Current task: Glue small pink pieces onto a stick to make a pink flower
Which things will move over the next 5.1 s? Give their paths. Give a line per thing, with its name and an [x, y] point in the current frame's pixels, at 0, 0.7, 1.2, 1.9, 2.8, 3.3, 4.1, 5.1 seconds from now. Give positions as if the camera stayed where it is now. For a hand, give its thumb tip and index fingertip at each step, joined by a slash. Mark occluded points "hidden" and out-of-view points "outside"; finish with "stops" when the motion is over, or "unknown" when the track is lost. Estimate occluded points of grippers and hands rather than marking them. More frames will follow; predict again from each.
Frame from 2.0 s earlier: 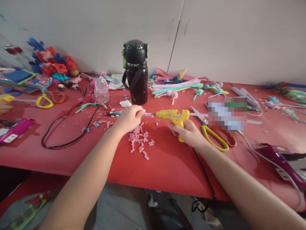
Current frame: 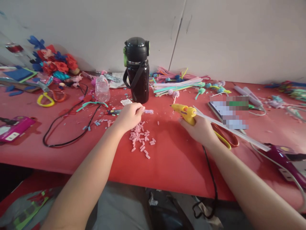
pink and lilac flower on a stick: [149, 112] [149, 111] [149, 111] [150, 110] [150, 110] [150, 110] [150, 110] [158, 105]
small pink piece: hidden hidden hidden hidden hidden hidden [145, 127] [159, 113]
left hand: [144, 108]/[138, 115] [144, 108]/[139, 115] [144, 108]/[139, 115] [145, 107]/[139, 114] [145, 106]/[140, 114] [145, 106]/[140, 114] [146, 106]/[140, 114] [165, 111]/[159, 115]
right hand: [179, 119]/[186, 123] [185, 123]/[197, 127] [158, 147]/[156, 147] [158, 144]/[157, 143] [144, 141]/[136, 137] [149, 136]/[142, 134] [153, 129]/[144, 130] [158, 113]/[161, 117]

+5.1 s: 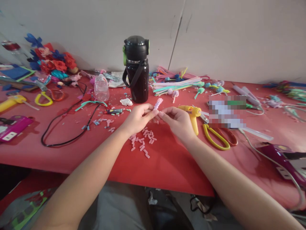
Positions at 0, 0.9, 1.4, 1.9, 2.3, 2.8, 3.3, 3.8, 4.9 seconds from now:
pink and lilac flower on a stick: [158, 104] [158, 106] [157, 105] [159, 108] [159, 109] [159, 110] [160, 111] [158, 107] [160, 111]
small pink piece: [158, 112] [160, 114] [159, 114] [164, 109] [164, 109] [164, 109] [164, 110] [161, 105] hidden
left hand: [165, 110]/[159, 114] [164, 110]/[157, 119] [165, 110]/[158, 117] [156, 113]/[154, 118] [157, 114]/[155, 119] [156, 114]/[155, 118] [157, 115]/[156, 119] [160, 111]/[159, 111] [158, 110]/[159, 109]
right hand: [158, 112]/[160, 116] [159, 112]/[159, 119] [158, 114]/[160, 117] [165, 108]/[165, 111] [166, 108]/[165, 111] [165, 109]/[166, 112] [166, 108]/[167, 112] [164, 111]/[163, 109] [158, 113]/[159, 116]

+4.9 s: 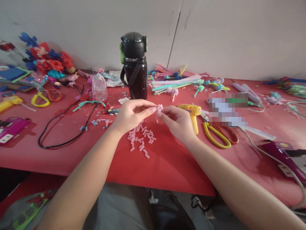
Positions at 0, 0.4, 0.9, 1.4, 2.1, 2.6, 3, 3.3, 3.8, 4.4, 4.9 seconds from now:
left hand: [157, 109]/[158, 108] [158, 109]/[157, 110] [157, 108]/[154, 110] [157, 110]/[152, 113] [158, 110]/[152, 116] [155, 110]/[152, 112] [156, 109]/[154, 110] [157, 110]/[154, 112] [157, 108]/[154, 112] [159, 113]/[159, 113] [159, 110]/[155, 117]
right hand: [157, 112]/[158, 115] [156, 113]/[156, 115] [156, 114]/[157, 116] [155, 114]/[157, 116] [155, 115]/[156, 115] [158, 112]/[158, 116] [157, 112]/[157, 118] [157, 113]/[157, 118] [156, 114]/[157, 120] [158, 113]/[155, 116] [157, 121]/[164, 131]

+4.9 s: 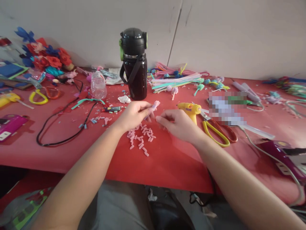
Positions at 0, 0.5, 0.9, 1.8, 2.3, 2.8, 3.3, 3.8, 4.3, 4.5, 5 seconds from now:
yellow hot glue gun: [191, 111] [191, 111] [190, 108] [185, 114] stops
left hand: [159, 108]/[155, 115] [150, 104]/[148, 113] [151, 106]/[142, 115] [153, 108]/[145, 117] [154, 108]/[145, 117] [153, 108]/[145, 116] stops

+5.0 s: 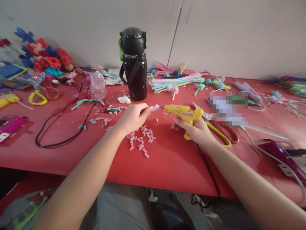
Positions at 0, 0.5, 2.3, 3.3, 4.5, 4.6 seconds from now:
yellow hot glue gun: [186, 114] [185, 115] [194, 113] stops
pink and lilac flower on a stick: [155, 108] [155, 108] [148, 99] [151, 98] [157, 105] [157, 105]
small pink piece: hidden hidden hidden [148, 134] [156, 114] [156, 114]
left hand: [152, 108]/[143, 117] [154, 108]/[144, 117] [143, 100]/[143, 109] [147, 100]/[146, 110] [160, 111]/[155, 118] [160, 111]/[155, 118]
right hand: [174, 118]/[174, 124] [172, 119]/[174, 126] [190, 152]/[203, 155] [150, 134]/[149, 136] [156, 113]/[158, 118] [156, 113]/[158, 118]

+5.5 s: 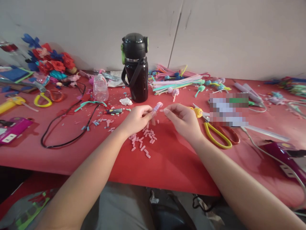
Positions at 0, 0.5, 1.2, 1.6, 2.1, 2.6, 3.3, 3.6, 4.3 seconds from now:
pink and lilac flower on a stick: [157, 107] [160, 109] [160, 112] [157, 107] [160, 109] [156, 110] [158, 113] stops
right hand: [165, 110]/[165, 114] [165, 109]/[165, 112] [167, 108]/[168, 112] [165, 112]/[164, 112] [157, 112]/[160, 119] [166, 111]/[165, 110] [164, 113]/[163, 115] stops

